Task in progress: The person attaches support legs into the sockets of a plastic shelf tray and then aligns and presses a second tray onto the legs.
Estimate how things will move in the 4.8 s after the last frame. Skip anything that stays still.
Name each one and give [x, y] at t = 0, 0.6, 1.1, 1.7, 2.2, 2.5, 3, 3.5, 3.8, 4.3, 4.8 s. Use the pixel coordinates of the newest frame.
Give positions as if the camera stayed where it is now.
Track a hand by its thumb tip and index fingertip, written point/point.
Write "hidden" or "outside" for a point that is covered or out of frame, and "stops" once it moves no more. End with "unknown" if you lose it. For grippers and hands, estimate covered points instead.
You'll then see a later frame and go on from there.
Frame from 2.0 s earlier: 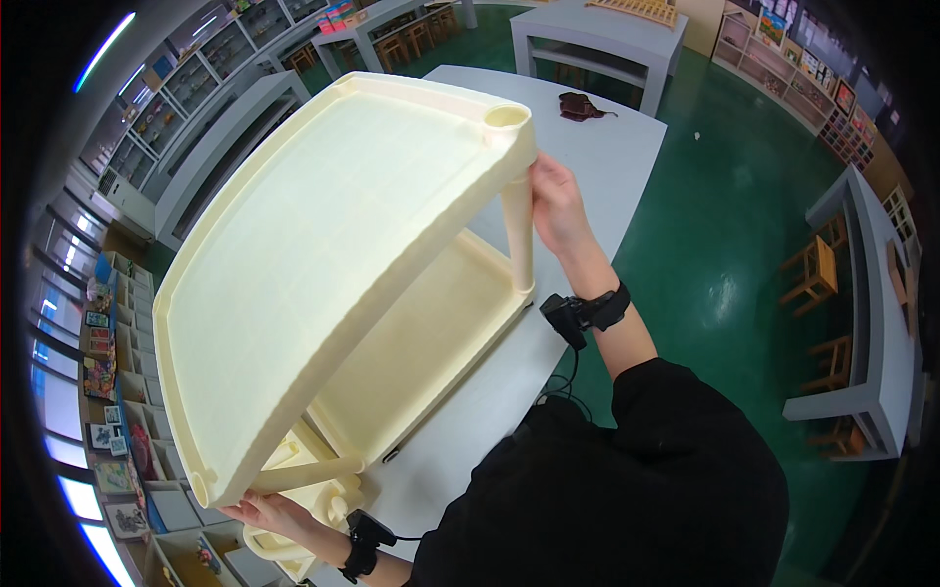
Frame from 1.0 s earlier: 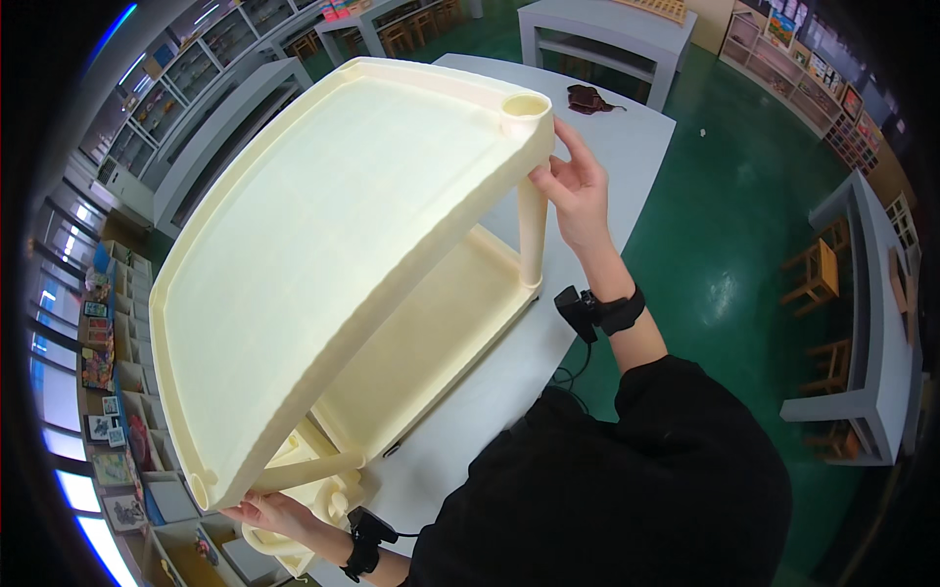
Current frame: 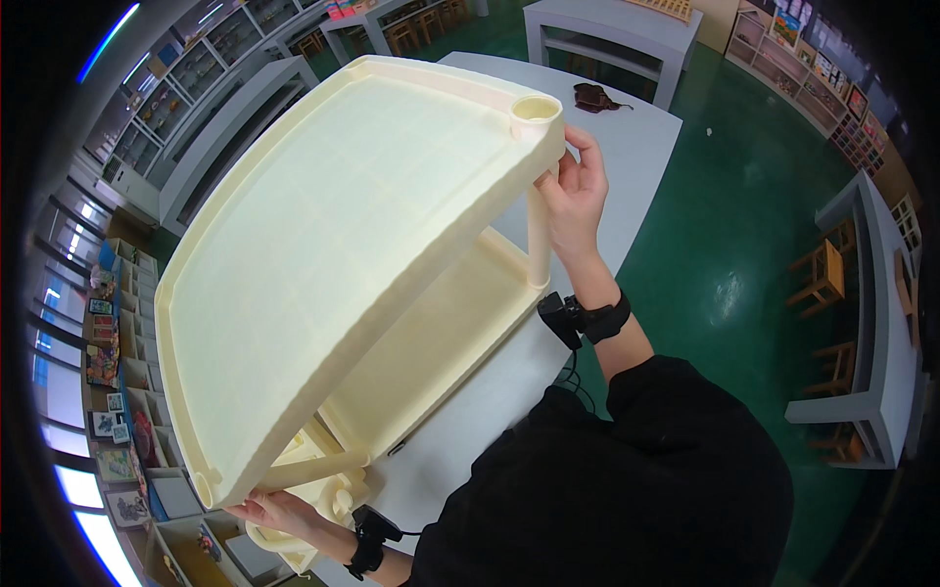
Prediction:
cream two-tier plastic cart: [363, 264] [360, 267] [346, 277] [330, 264] [291, 292] [339, 277] [311, 323] [316, 300] [318, 288] [316, 257] [315, 220]
left hand: [237, 496]/[213, 484] [239, 494]/[213, 484] [234, 467]/[191, 491] [241, 471]/[207, 490] [275, 467]/[233, 482] [381, 487]/[351, 469] [255, 356]/[194, 363] [245, 321]/[198, 318] [266, 338]/[222, 336] [288, 361]/[252, 361] [358, 386]/[340, 338]
right hand: [525, 163]/[552, 130] [522, 174]/[557, 134] [518, 179]/[540, 120] [519, 176]/[551, 130] [519, 149]/[535, 99] [545, 92]/[521, 47] [520, 452]/[446, 357] [484, 381]/[486, 368] [547, 306]/[580, 264] [558, 220]/[590, 167] [515, 112]/[519, 61]

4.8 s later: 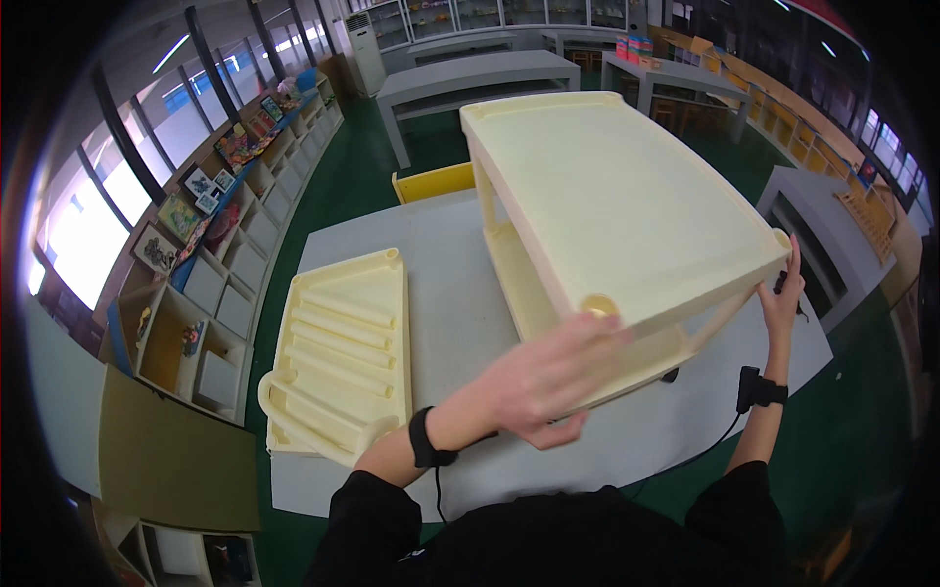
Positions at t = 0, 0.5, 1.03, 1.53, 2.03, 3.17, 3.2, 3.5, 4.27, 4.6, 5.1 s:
cream two-tier plastic cart: [609, 235] [566, 229] [577, 255] [576, 255] [558, 244] [626, 240] [626, 239] [632, 241] [670, 260] [693, 264] [682, 287]
left hand: [576, 387]/[613, 347] [511, 302]/[514, 265] [423, 253]/[375, 209] [435, 267]/[422, 232] [423, 270]/[411, 246] [415, 255]/[413, 223] [415, 256]/[413, 224] [411, 258]/[410, 225] [457, 231]/[437, 167] [561, 330]/[566, 309] [615, 413]/[614, 372]
right hand: [761, 273]/[789, 240] [647, 332]/[704, 296] [738, 317]/[790, 280] [760, 309]/[799, 275] [763, 307]/[805, 287] [756, 308]/[786, 283] [757, 309]/[786, 285] [760, 307]/[787, 286] [773, 345]/[792, 308] [756, 346]/[771, 320] [663, 380]/[697, 328]

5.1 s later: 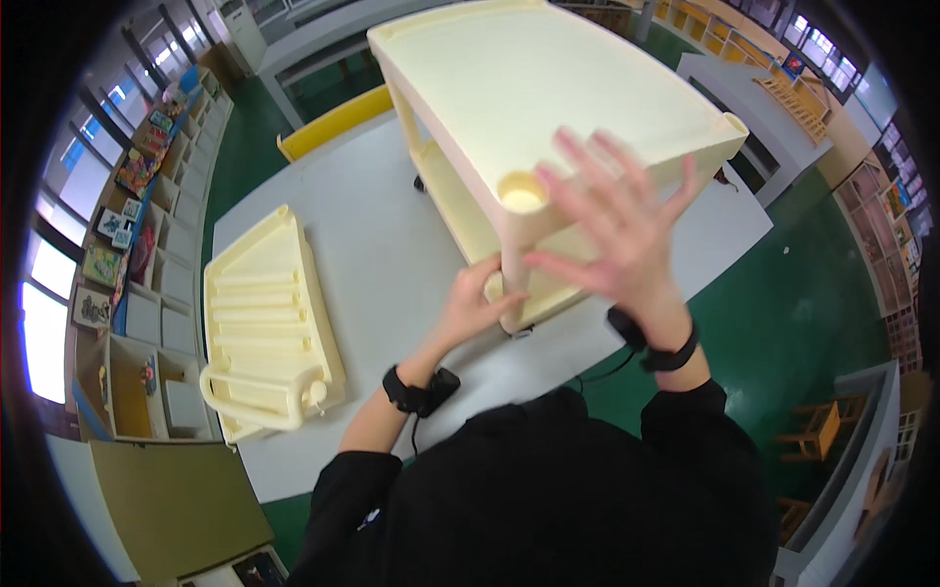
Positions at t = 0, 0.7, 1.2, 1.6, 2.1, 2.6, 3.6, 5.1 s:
cream two-tier plastic cart: [536, 139] [532, 194] [492, 210] [506, 213] [481, 226] [446, 205] [382, 194] [499, 135]
left hand: [519, 299]/[507, 256] [472, 316]/[460, 283] [439, 308]/[412, 273] [423, 291]/[402, 268] [393, 280]/[375, 265] [399, 309]/[391, 295] [298, 386]/[290, 382] [291, 330]/[283, 314]
right hand: [532, 240]/[545, 167] [627, 179]/[647, 122] [553, 251]/[586, 155] [704, 253]/[703, 177] [601, 236]/[620, 157] [413, 321]/[450, 252] [357, 251]/[375, 174] [513, 254]/[549, 162]

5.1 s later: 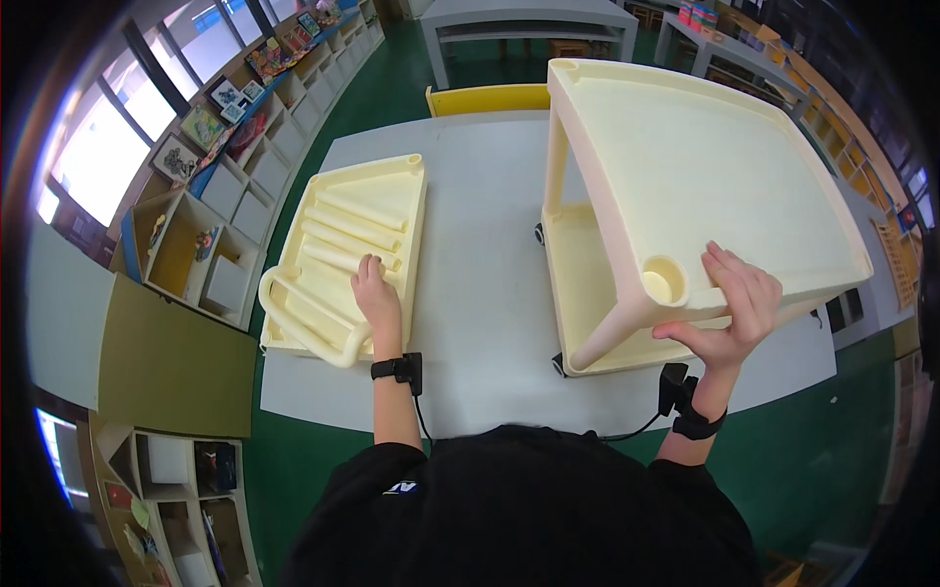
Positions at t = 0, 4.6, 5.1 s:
cream two-tier plastic cart: [683, 213] [737, 261] [724, 246]
cream plastic support leg: [345, 263] hidden [487, 127]
right hand: [647, 323]/[713, 258] [656, 323]/[699, 286] [648, 320]/[690, 279]

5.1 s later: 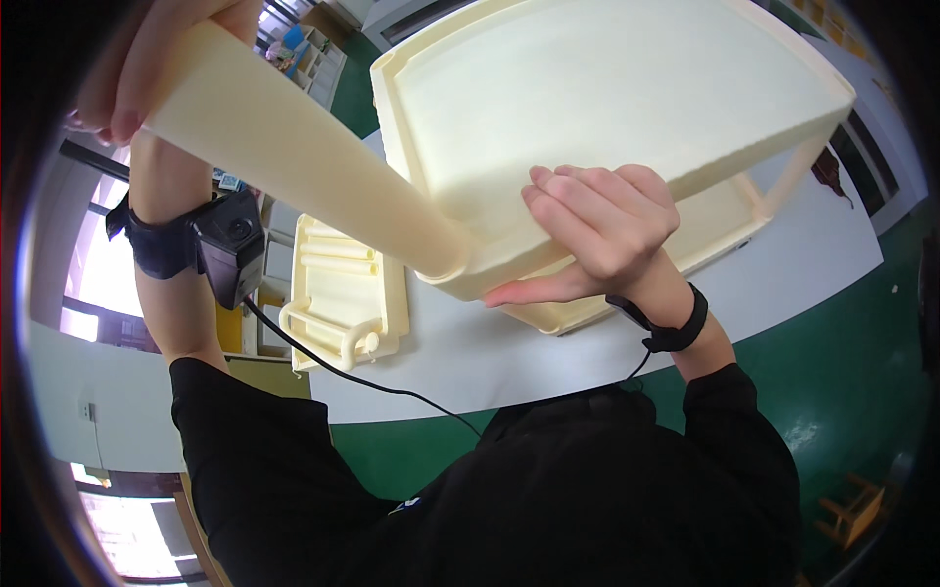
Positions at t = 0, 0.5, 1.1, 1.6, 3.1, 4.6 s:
cream two-tier plastic cart: [587, 147] [522, 155] [411, 221] [463, 230] [555, 165] [665, 143]
cream plastic support leg: [308, 158] [324, 168] [363, 191] [373, 209] [867, 147] hidden
cream plastic support leg: [338, 267] [338, 267] [338, 267] [338, 267] [338, 267] [374, 243]
right hand: [496, 279]/[554, 208] [528, 209]/[546, 180] [557, 148]/[549, 161] [551, 161]/[551, 173] [762, 196]/[749, 169] [785, 273]/[826, 242]

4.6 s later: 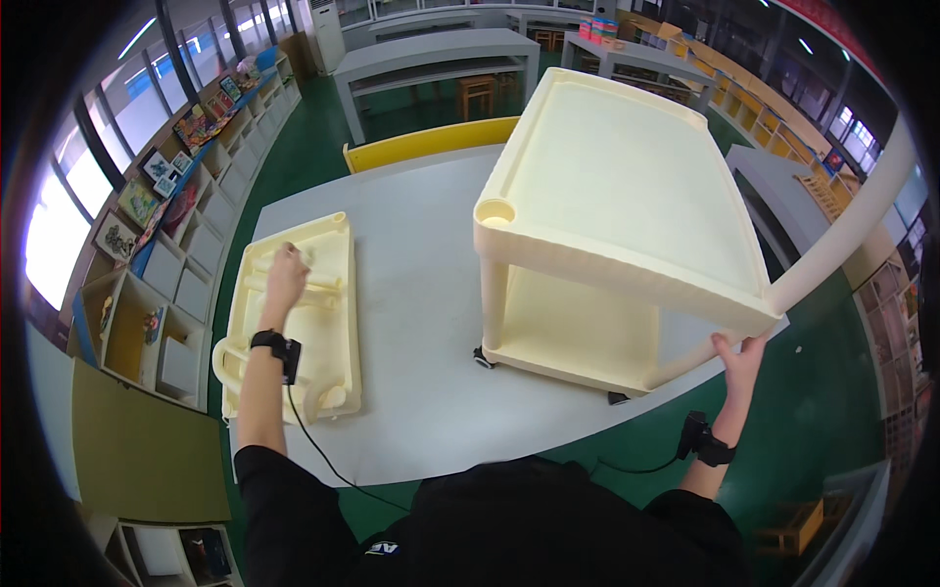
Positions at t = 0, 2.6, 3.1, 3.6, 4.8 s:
cream two-tier plastic cart: [609, 227] [627, 213] [628, 217] [631, 214] [638, 214]
cream plastic support leg: [849, 227] [872, 245] [868, 260] [871, 237] [867, 238]
cream plastic support leg: [301, 291] hidden hidden [526, 0] outside
right hand: [715, 337]/[752, 306] [738, 316]/[734, 323] [737, 321]/[739, 323] [739, 316]/[734, 325] [737, 313]/[736, 323]

